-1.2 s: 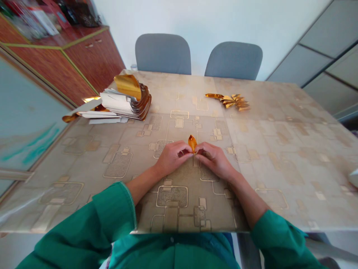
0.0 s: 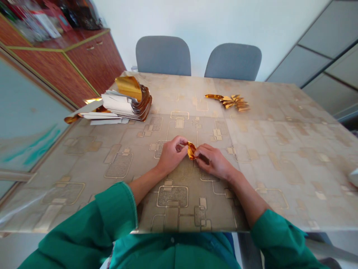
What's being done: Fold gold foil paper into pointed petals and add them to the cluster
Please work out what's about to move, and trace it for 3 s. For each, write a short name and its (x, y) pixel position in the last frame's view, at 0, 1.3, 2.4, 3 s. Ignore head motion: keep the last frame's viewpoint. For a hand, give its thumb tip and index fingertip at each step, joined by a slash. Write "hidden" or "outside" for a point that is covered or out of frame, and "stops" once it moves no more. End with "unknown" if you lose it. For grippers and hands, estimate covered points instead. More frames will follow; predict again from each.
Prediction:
folded gold foil petal: (191, 151) (194, 147) (229, 106) hidden
right hand: (199, 159)/(196, 161) (202, 146)/(202, 148) (235, 105)/(235, 108) (226, 107)/(233, 107)

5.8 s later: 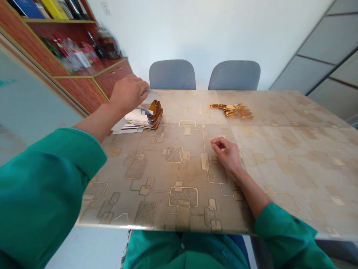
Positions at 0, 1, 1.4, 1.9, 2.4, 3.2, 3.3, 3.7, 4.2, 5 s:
white-backed gold foil sheet: hidden (191, 165) (197, 168) (201, 166) (201, 163) stops
left hand: (149, 91)/(146, 91) (195, 152)/(201, 147) (181, 149)/(190, 147) (193, 172)/(198, 173) (189, 166)/(194, 168) (204, 197)/(208, 176) (204, 197)/(208, 176) (203, 198)/(207, 176) (202, 197)/(207, 177) (199, 198)/(206, 176)
right hand: (213, 144)/(212, 145) (202, 169)/(196, 169) (205, 178)/(203, 177) (206, 167)/(206, 168) (206, 161)/(206, 157) (209, 160)/(207, 158) (209, 159)/(207, 158) (209, 158)/(207, 157) (209, 156)/(208, 154) (217, 181)/(211, 176)

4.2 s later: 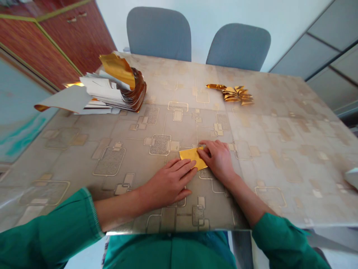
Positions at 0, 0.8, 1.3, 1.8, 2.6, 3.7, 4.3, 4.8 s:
left hand: (190, 192)/(197, 171) (187, 194)/(196, 171) (181, 183)/(184, 174) (190, 171)/(185, 169) (191, 171)/(186, 167) (186, 156)/(188, 148) (197, 188)/(197, 160) (197, 188)/(197, 161)
right hand: (201, 148)/(200, 144) (208, 176)/(202, 170) (203, 168)/(200, 168) (201, 156)/(198, 152) (202, 163)/(200, 166) (198, 152)/(200, 155) stops

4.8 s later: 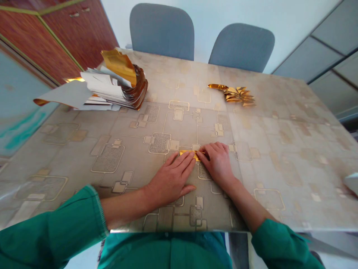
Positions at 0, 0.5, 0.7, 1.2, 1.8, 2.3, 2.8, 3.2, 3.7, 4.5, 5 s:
left hand: (196, 188)/(196, 161) (196, 186)/(196, 162) (195, 186)/(196, 162) (194, 187)/(196, 160) (184, 186)/(187, 162) (182, 180)/(187, 162) (177, 180)/(185, 162) (185, 159)/(188, 147) (187, 162)/(189, 146) (184, 160)/(186, 155) (180, 157)/(182, 154)
right hand: (198, 151)/(201, 155) (198, 150)/(200, 154) (201, 149)/(202, 150) (193, 175)/(193, 154) (194, 178)/(192, 157) (204, 166)/(199, 158) (201, 170)/(197, 155) (193, 159)/(194, 149) (196, 160)/(195, 147) (195, 158)/(197, 154) (186, 181)/(185, 177)

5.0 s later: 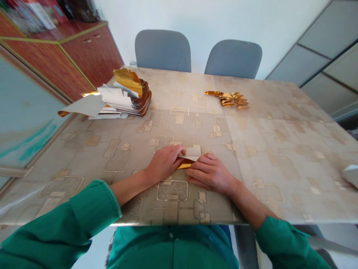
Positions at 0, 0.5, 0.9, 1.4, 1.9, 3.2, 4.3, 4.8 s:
left hand: (182, 157)/(184, 154) (184, 158)/(186, 156) (185, 164)/(183, 163) (185, 158)/(181, 160) (184, 158)/(181, 157) (188, 178)/(193, 162) (183, 179)/(186, 162) (183, 179)/(187, 162)
right hand: (189, 177)/(188, 175) (194, 166)/(192, 164) (195, 164)/(195, 164) (196, 159)/(196, 160) (197, 157)/(197, 160) (196, 157)/(198, 160) (199, 172)/(193, 161) (194, 174)/(193, 159)

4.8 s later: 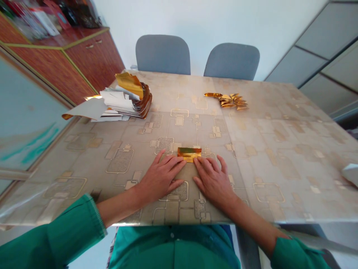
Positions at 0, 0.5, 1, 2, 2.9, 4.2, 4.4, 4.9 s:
white-backed gold foil sheet: (189, 155) (189, 155) (190, 155) (188, 160) (193, 166) (192, 164) (192, 163) (193, 169)
left hand: (184, 179)/(187, 162) (183, 180)/(186, 162) (182, 178)/(185, 163) (184, 164)/(187, 148) (183, 173)/(187, 164) (185, 183)/(192, 177) (188, 187)/(192, 177) (186, 187)/(193, 175)
right hand: (194, 175)/(193, 159) (197, 173)/(193, 159) (204, 168)/(199, 162) (200, 158)/(199, 158) (196, 167)/(189, 157) (193, 189)/(190, 174) (193, 186)/(190, 171) (204, 161)/(202, 155)

